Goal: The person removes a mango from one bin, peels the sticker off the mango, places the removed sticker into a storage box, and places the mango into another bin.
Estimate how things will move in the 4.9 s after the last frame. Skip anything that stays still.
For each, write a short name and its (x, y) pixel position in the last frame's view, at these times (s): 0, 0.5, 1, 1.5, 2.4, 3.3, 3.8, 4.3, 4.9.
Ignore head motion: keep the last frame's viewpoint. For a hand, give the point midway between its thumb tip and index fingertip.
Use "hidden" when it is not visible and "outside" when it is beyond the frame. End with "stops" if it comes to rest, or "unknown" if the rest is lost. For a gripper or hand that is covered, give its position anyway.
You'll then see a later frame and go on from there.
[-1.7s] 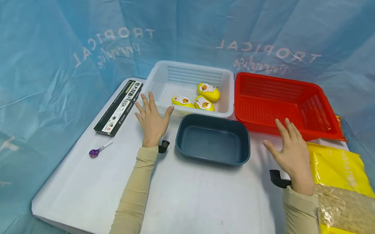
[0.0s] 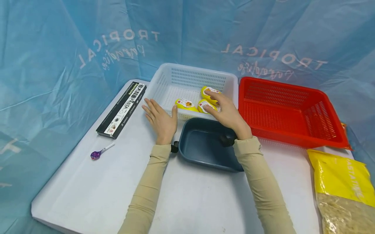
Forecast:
yellow mango: (186, 106) (186, 106) (186, 106) (186, 106) (183, 107) (182, 101) (184, 95) (189, 93) (197, 96)
white fruit sticker: (186, 103) (186, 103) (186, 103) (186, 103) (182, 103) (182, 96) (185, 91) (190, 89) (198, 93)
right hand: (200, 100) (189, 97) (183, 95) (177, 95) (178, 104) (177, 99) (180, 94) (185, 93) (192, 97)

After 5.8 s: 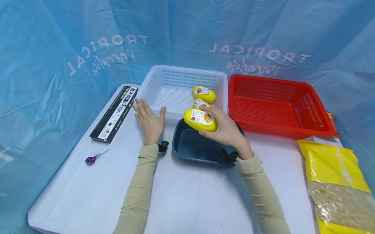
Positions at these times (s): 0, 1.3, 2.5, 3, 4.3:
yellow mango: (200, 121) (204, 173) (211, 181) stops
white fruit sticker: (202, 117) (206, 170) (211, 178) stops
left hand: (149, 103) (190, 127) (212, 169) (212, 170) (215, 171)
right hand: (197, 121) (199, 173) (209, 180) stops

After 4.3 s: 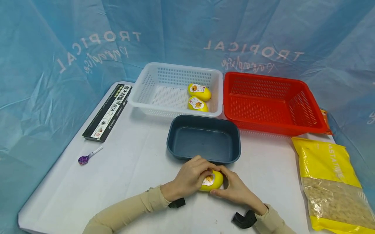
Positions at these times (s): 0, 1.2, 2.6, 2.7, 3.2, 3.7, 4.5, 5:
white fruit sticker: (207, 179) (206, 182) (198, 151) (198, 149) (200, 131) (198, 128) (192, 127) (193, 129)
left hand: (210, 169) (208, 175) (194, 143) (194, 141) (194, 126) (192, 126) (190, 126) (191, 129)

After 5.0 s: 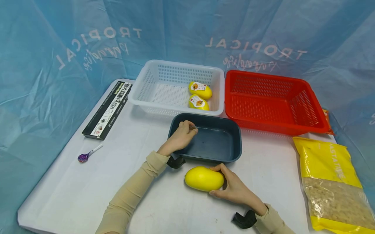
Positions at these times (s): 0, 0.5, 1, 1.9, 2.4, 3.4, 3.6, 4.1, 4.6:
left hand: (192, 128) (194, 129) (195, 128) (198, 129) (201, 131) (207, 159) (204, 169) (200, 178) (202, 179)
right hand: (206, 181) (206, 181) (206, 180) (205, 180) (205, 181) (205, 180) (205, 180) (216, 171) (272, 124)

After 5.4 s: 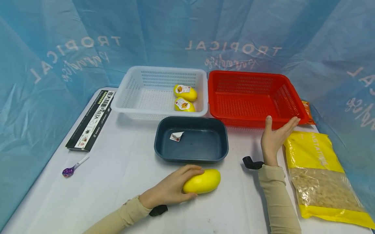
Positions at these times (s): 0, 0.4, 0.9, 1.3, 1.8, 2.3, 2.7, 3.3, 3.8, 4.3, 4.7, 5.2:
yellow mango: (202, 182) (214, 161) (228, 119) (231, 106) (235, 105) (238, 107) (235, 111) (231, 115) stops
left hand: (197, 182) (209, 162) (222, 120) (225, 105) (231, 103) (234, 105) (233, 111) (236, 109) (230, 109) (203, 111) (168, 102) (137, 100)
right hand: (277, 117) (277, 117) (279, 118) (278, 118) (278, 118) (278, 119) (277, 119) (277, 119) (277, 119) (277, 120) (273, 116) (260, 114)

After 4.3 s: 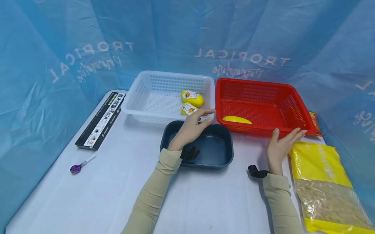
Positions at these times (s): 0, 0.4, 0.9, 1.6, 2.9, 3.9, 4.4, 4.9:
left hand: (210, 116) (176, 106) (147, 103) (134, 105) stops
right hand: (284, 128) (280, 125) (266, 121) (223, 94) (183, 100) (180, 108) (181, 110) (179, 104)

